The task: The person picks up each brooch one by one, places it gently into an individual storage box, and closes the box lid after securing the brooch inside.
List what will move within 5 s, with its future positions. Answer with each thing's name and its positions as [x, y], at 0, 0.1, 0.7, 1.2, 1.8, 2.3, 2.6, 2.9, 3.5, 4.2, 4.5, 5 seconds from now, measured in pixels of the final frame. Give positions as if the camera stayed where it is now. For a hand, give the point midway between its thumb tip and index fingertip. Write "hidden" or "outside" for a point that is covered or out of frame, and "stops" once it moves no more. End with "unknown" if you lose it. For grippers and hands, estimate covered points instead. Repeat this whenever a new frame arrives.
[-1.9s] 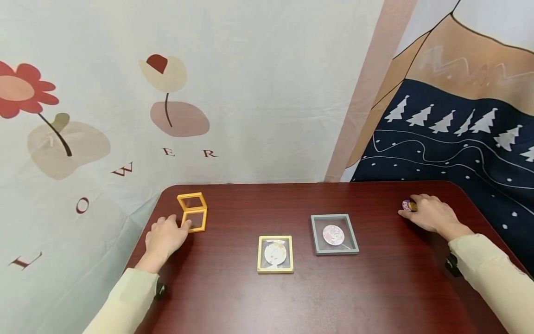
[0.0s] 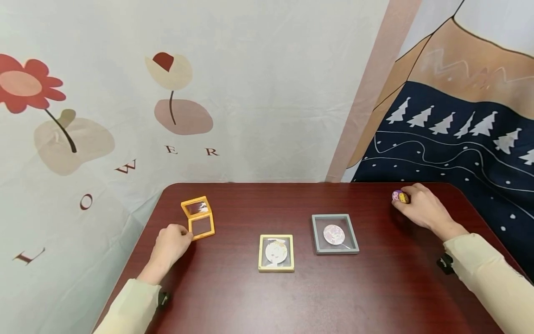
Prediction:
small orange hinged storage box: [199, 218] [199, 219] [203, 225] [206, 229] [212, 233] [217, 236] [219, 238] [220, 239] [222, 243] stops
round purple and yellow brooch: [400, 197] [397, 197] [382, 195] [362, 196] [337, 201] [306, 207] [293, 213] [283, 217] [257, 227] [236, 242] [229, 252] [225, 256]
left hand: [181, 236] [182, 238] [186, 245] [191, 252] [195, 257] [201, 260] [203, 262] [203, 264] [203, 269] [207, 272] stops
right hand: [393, 195] [389, 195] [374, 194] [354, 196] [328, 201] [296, 209] [282, 215] [272, 218] [247, 228] [226, 243] [221, 253] [220, 261]

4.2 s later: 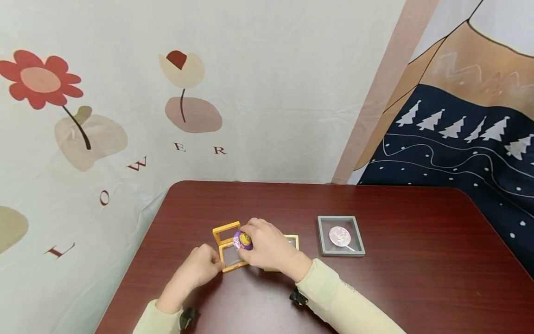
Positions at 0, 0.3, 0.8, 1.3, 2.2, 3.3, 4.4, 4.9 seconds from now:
round purple and yellow brooch: [243, 241] [235, 250] [231, 254] stops
right hand: [234, 242] [228, 251] [226, 259] [225, 264] [228, 255] [229, 230] [235, 257] [236, 260]

